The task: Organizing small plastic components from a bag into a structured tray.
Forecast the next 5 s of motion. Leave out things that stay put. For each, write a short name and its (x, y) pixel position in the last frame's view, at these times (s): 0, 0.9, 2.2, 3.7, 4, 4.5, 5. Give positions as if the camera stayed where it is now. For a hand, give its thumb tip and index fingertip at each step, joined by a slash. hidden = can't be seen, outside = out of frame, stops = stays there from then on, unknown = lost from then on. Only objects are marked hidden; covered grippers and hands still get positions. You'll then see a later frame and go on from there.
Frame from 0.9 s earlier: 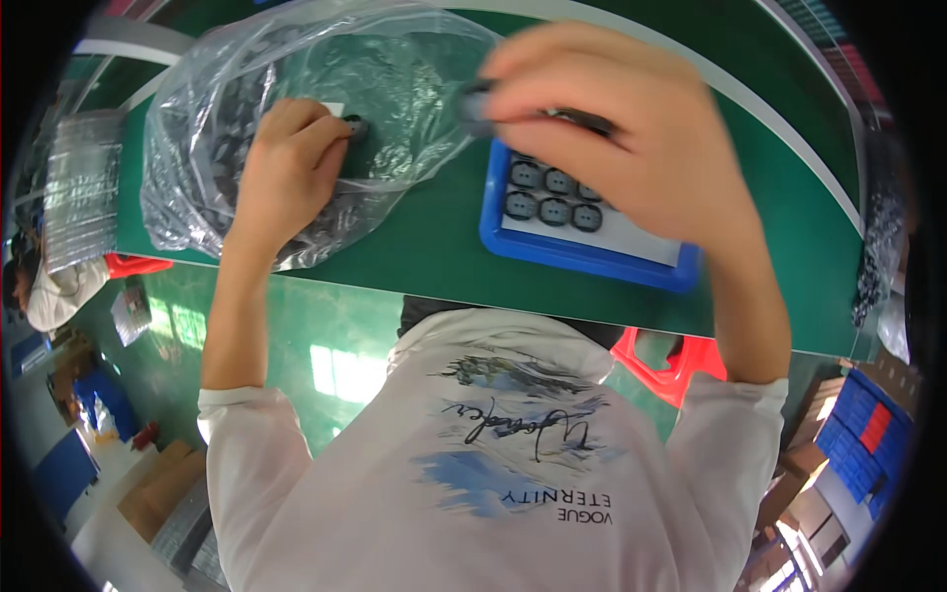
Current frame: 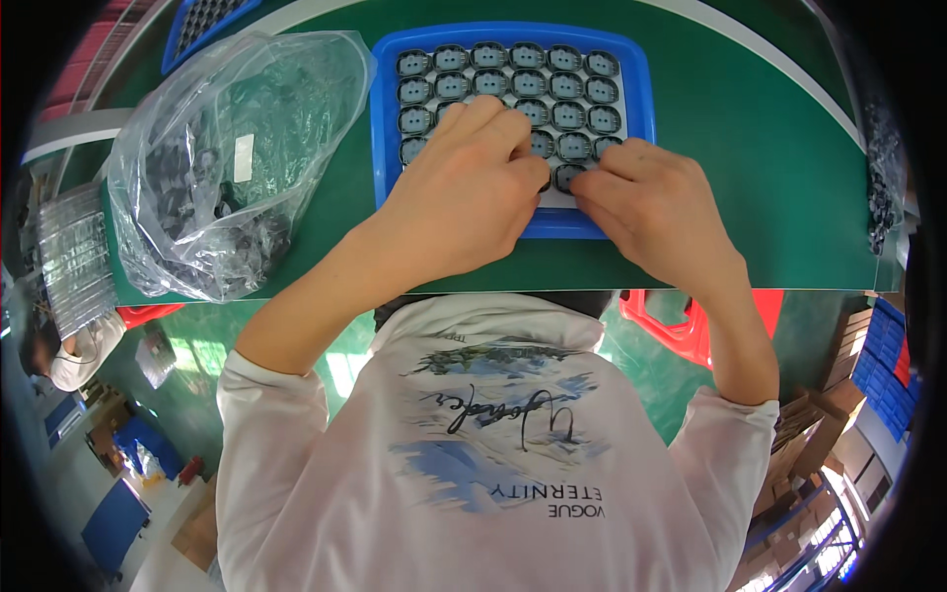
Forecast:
gray plastic component with black rim: hidden (697, 184) (607, 188) stops
left hand: (525, 200)/(521, 193) (548, 201)/(581, 183) (381, 203)/(374, 184) (385, 204)/(375, 182) unknown
right hand: (593, 199)/(584, 185) (697, 200)/(709, 154) (625, 217)/(620, 202) (621, 213)/(626, 206) (615, 208)/(621, 200) (621, 198)/(618, 164) (603, 204)/(607, 170)

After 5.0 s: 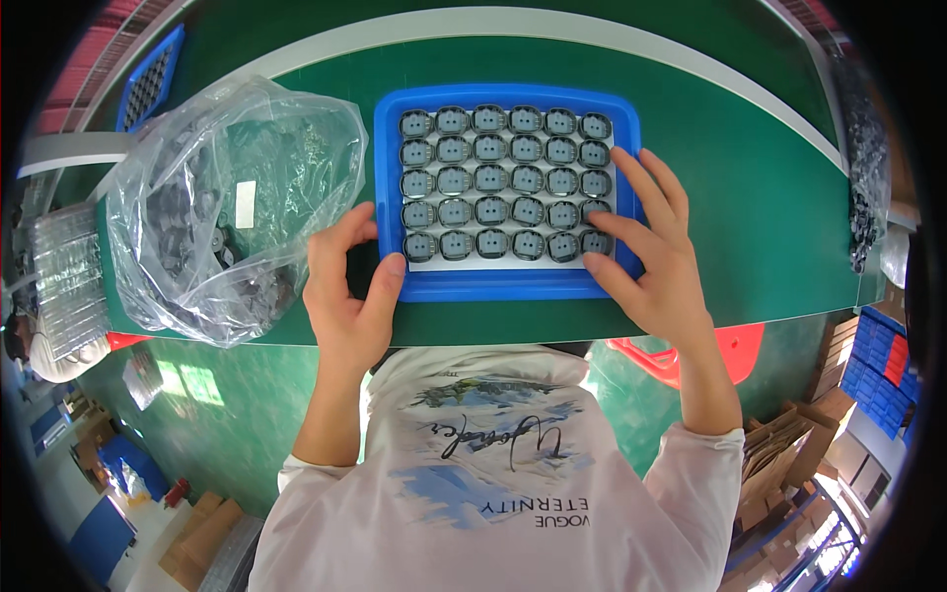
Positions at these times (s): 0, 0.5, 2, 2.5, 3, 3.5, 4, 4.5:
right hand: (594, 259)/(598, 227) (570, 271)/(570, 221) (548, 253)/(561, 184) (550, 247)/(558, 178) (544, 262)/(539, 175) (575, 262)/(568, 181) (598, 263)/(601, 174) (612, 268)/(614, 255)

